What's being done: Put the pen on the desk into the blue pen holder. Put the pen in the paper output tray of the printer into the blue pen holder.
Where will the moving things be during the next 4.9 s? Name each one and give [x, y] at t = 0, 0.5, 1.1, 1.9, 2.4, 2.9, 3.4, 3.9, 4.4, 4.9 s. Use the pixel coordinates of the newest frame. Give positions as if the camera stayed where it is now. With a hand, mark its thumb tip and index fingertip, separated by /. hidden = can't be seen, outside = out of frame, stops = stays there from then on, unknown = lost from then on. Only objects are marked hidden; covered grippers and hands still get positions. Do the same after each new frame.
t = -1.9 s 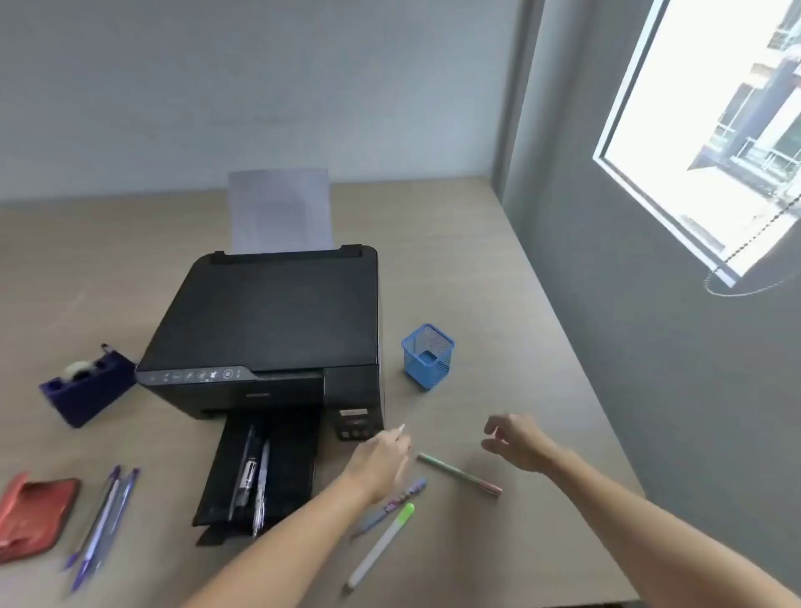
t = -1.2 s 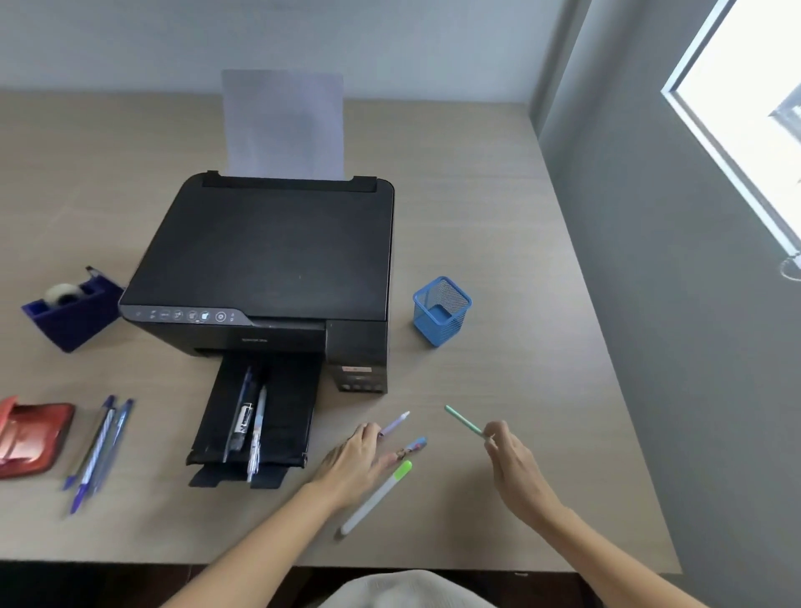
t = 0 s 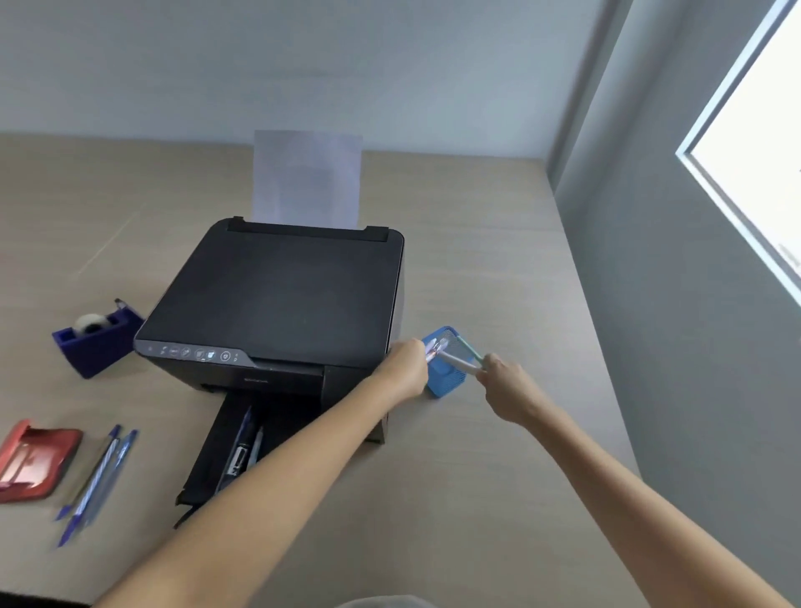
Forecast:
blue pen and black marker bunch: [238, 454] [238, 454] [238, 454] [253, 440] [328, 360] [396, 351] [440, 344] stops
white and silver pen: [255, 448] [255, 448] [255, 448] [268, 443] [443, 366] [467, 347] hidden hidden hidden hidden
translucent blue ballpoint pen: [111, 475] [111, 475] [111, 475] [111, 475] [111, 475] [111, 475] [111, 475] [111, 475] [111, 475] [154, 469]
left hand: [420, 360]/[418, 365] [439, 371]/[437, 365] [230, 461]/[226, 447] [249, 450]/[242, 443] [319, 366]/[327, 377] [429, 350]/[431, 339] [412, 304]/[408, 287] [76, 428]/[85, 436] [68, 476]/[84, 464] [82, 490]/[82, 487]
right hand: [484, 374]/[488, 379] [466, 350]/[480, 352] [291, 489]/[304, 500] [283, 475]/[289, 487] [476, 416]/[471, 418] [493, 346]/[491, 347] [467, 323]/[457, 309] [162, 327]/[152, 325] [132, 435]/[133, 445] [142, 443]/[146, 443]

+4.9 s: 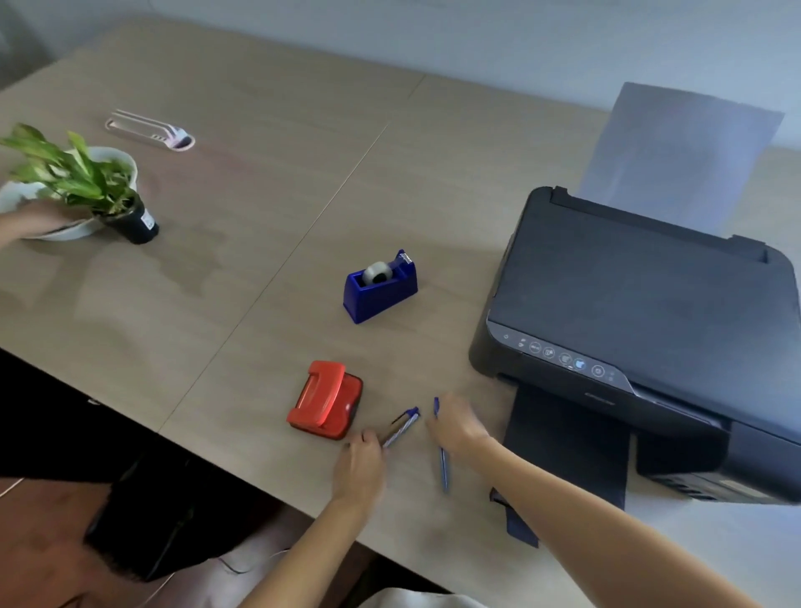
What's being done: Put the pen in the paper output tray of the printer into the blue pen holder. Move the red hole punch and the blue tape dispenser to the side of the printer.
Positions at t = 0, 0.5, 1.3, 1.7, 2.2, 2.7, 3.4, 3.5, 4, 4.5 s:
pair of gold and blue ballpoint pens: [387, 440] [508, 381] outside outside outside stops
translucent blue ballpoint pen: [442, 445] [722, 453] outside outside hidden hidden hidden hidden hidden hidden
red hole punch: [325, 400] [325, 400] [325, 400] [325, 400] [325, 400] [325, 400] [325, 400] [325, 400] [342, 406] [327, 434]
left hand: [380, 446]/[372, 440] [500, 403]/[496, 411] outside outside outside outside [456, 328]/[428, 309] [399, 362]/[361, 336] [350, 406]/[325, 383] [329, 438]/[319, 420]
right hand: [432, 416]/[436, 417] [746, 431]/[772, 414] outside outside outside outside [585, 282]/[577, 261] [525, 287]/[514, 268] [396, 302]/[384, 272] [383, 302]/[375, 278]

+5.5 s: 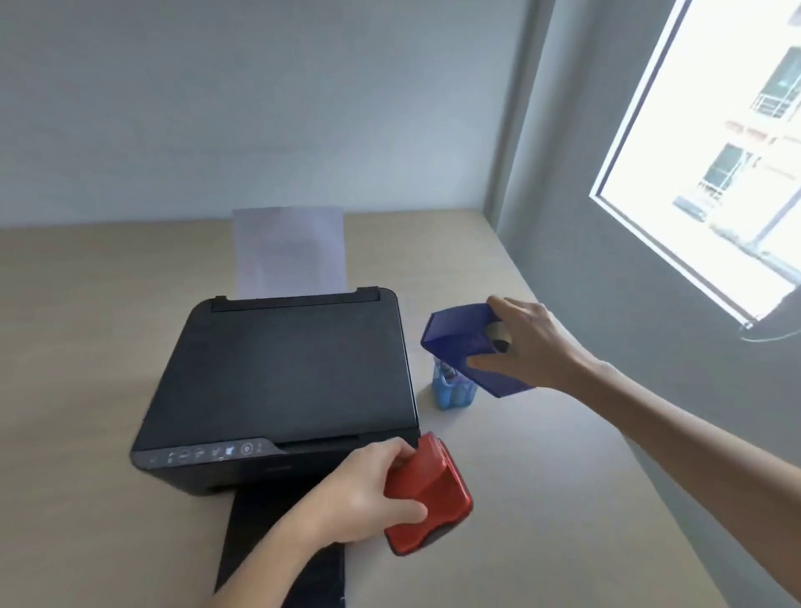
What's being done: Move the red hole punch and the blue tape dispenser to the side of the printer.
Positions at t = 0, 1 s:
red hole punch: [425, 494] [474, 451]
blue tape dispenser: [482, 347] [510, 452]
left hand: [426, 514]/[426, 475] [466, 467]/[463, 438]
right hand: [472, 363]/[498, 332] [496, 428]/[518, 413]

